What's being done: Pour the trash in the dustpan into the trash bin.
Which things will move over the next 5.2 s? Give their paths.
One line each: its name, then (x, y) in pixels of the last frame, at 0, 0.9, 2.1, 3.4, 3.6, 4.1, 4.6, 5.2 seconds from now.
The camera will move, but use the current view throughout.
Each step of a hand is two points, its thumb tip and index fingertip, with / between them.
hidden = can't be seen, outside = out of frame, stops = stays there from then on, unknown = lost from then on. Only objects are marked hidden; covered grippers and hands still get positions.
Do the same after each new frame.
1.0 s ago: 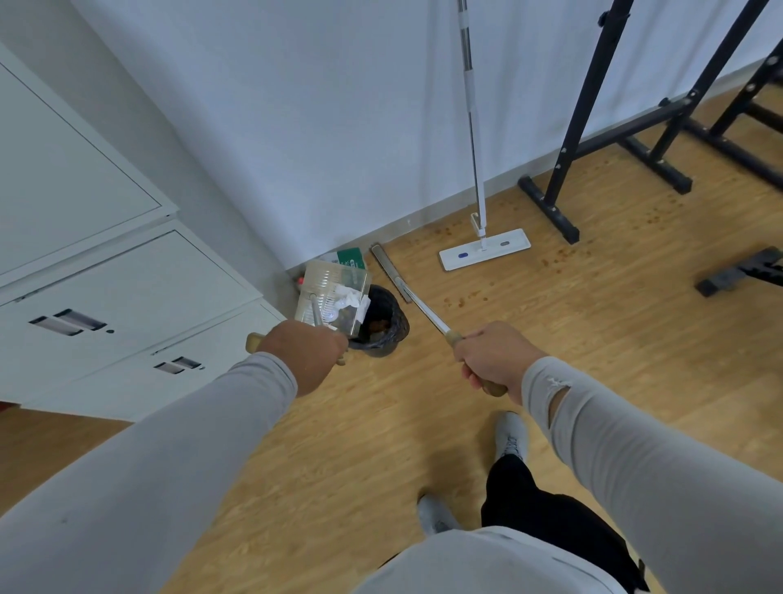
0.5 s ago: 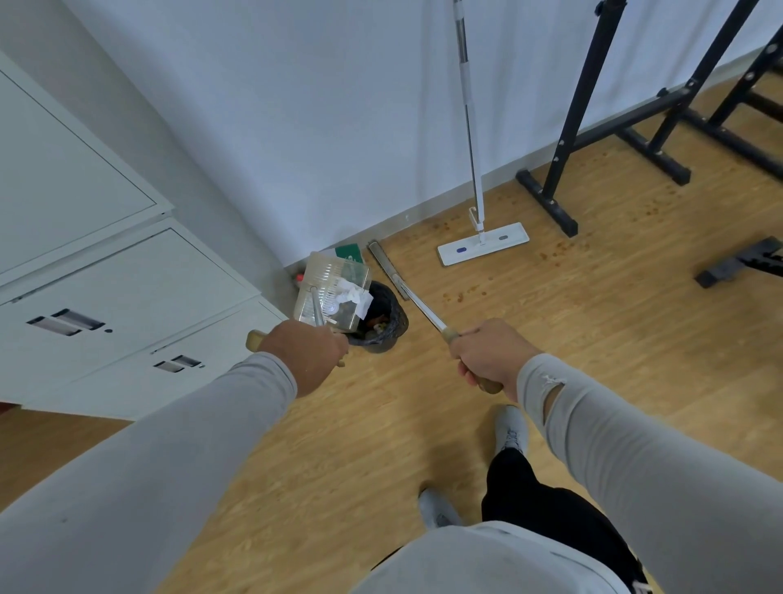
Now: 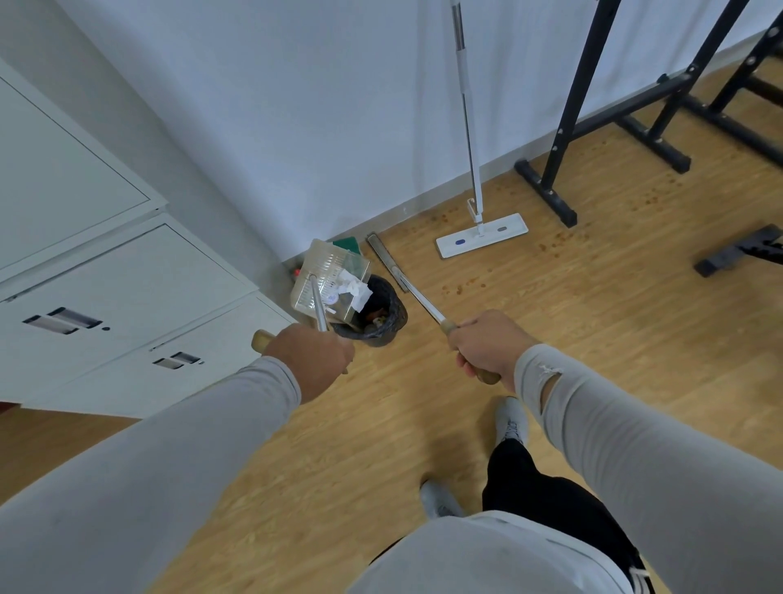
clear long-handled dustpan: (325, 283) (331, 286) (335, 279) (322, 294) (325, 290) (323, 293) (327, 276) (493, 230)
broom with wooden grip: (422, 301) (424, 299) (430, 295) (413, 337) (408, 322) (421, 304) (449, 243) (547, 78)
crumpled paper trash: (350, 290) (355, 297) (370, 310) (374, 318) stops
left hand: (322, 349)/(336, 348) (319, 350)/(335, 349) (319, 344)/(335, 342) (314, 322)/(314, 314) (314, 321)/(315, 314) (291, 371)/(313, 372) (283, 268)/(276, 270) (416, 211)/(409, 225)
right hand: (456, 339)/(450, 349) (454, 331)/(450, 348) (461, 341)/(457, 347) (451, 397)/(443, 398) (449, 383)/(441, 384) (462, 357)/(453, 360) (509, 278)/(497, 281) outside/(530, 23)

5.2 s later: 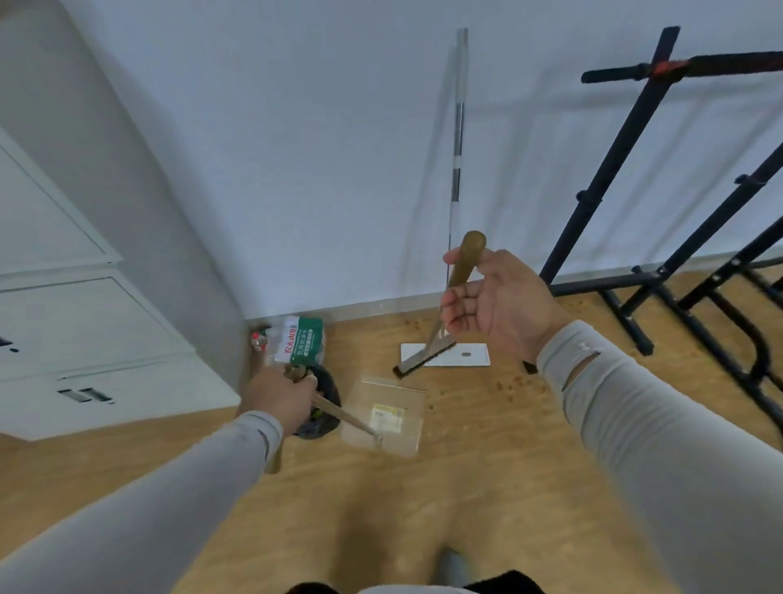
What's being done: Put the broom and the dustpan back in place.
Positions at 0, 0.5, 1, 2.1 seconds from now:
clear long-handled dustpan: (383, 419) (403, 379) (364, 345) (373, 339)
broom with wooden grip: (443, 318) (402, 279) (378, 270) (382, 258)
left hand: (313, 377)/(303, 387) (384, 359)/(377, 356) (398, 334)/(383, 329) (404, 332)/(399, 323)
right hand: (471, 260)/(440, 267) (404, 247)/(409, 249) (385, 257)/(388, 255) (387, 248)/(393, 249)

